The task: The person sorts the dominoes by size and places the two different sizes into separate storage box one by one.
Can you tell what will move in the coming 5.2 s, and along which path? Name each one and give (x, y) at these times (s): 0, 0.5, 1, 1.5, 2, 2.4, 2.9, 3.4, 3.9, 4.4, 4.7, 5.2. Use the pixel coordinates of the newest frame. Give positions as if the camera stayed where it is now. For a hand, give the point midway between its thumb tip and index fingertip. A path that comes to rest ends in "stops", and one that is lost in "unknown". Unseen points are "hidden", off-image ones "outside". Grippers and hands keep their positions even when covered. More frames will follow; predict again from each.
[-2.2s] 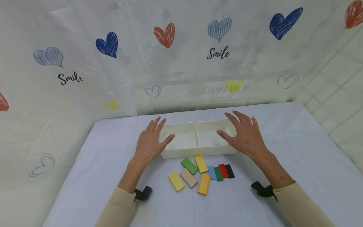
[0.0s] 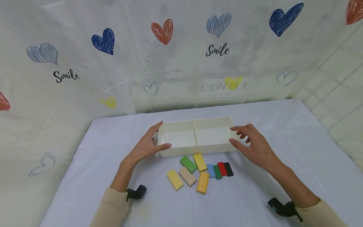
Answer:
small black domino: (229, 169) (229, 169) (229, 169) (229, 169) (229, 169) (229, 169) (229, 169) (229, 169) (228, 169) (229, 168) (228, 167) (227, 162)
right hand: (236, 136) (239, 139) (243, 147) (246, 153) (244, 159) (241, 165) (236, 168) (233, 170) (232, 171) (232, 171) (232, 169) (231, 165)

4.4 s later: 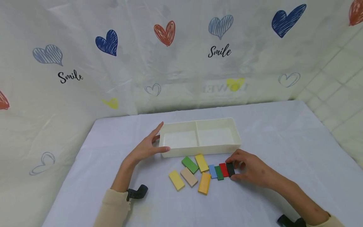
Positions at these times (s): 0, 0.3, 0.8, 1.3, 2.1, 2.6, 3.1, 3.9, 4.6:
small black domino: (230, 169) (230, 168) (229, 163) (229, 156) (232, 146) (233, 143) (234, 139) (235, 134) (235, 134)
right hand: (234, 172) (234, 170) (233, 166) (233, 158) (236, 148) (237, 144) (238, 140) (239, 136) (239, 135)

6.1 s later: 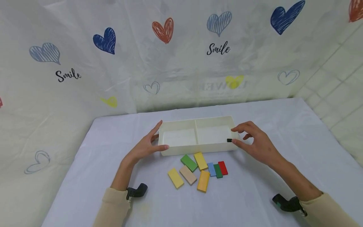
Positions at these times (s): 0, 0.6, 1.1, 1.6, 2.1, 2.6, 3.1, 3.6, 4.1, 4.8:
right hand: (237, 137) (235, 140) (233, 143) (232, 146) (231, 149) (229, 154) (227, 157) (226, 159) (227, 162) (224, 167)

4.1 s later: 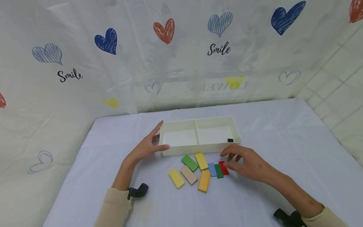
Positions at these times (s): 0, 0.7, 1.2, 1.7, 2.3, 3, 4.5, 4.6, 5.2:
small red domino: (223, 168) (223, 168) (223, 168) (224, 168) (223, 163) (224, 159) (226, 146) (226, 145) (228, 139)
right hand: (228, 162) (225, 167) (225, 170) (226, 170) (227, 166) (227, 161) (229, 148) (229, 147) (232, 140)

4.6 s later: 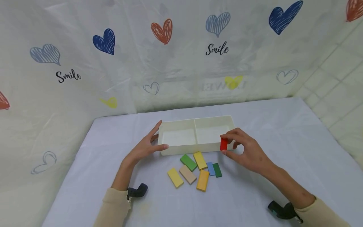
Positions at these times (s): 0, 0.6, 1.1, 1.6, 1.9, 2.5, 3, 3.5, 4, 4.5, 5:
small red domino: (224, 144) (226, 138) (227, 134) (227, 133) (228, 132) (230, 131) (218, 133) stops
right hand: (227, 146) (230, 139) (231, 136) (231, 134) (232, 133) (234, 131) (234, 131) (234, 133) (231, 134) (230, 137) (228, 140)

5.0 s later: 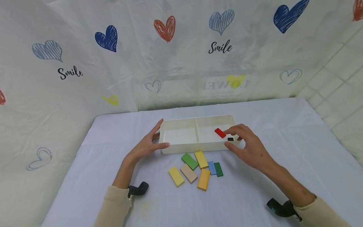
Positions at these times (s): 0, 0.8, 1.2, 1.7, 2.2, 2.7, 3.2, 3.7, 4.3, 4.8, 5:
right hand: (230, 140) (228, 145) (227, 148) (225, 152) (223, 157) (221, 162) (221, 166) (221, 168) (221, 173) stops

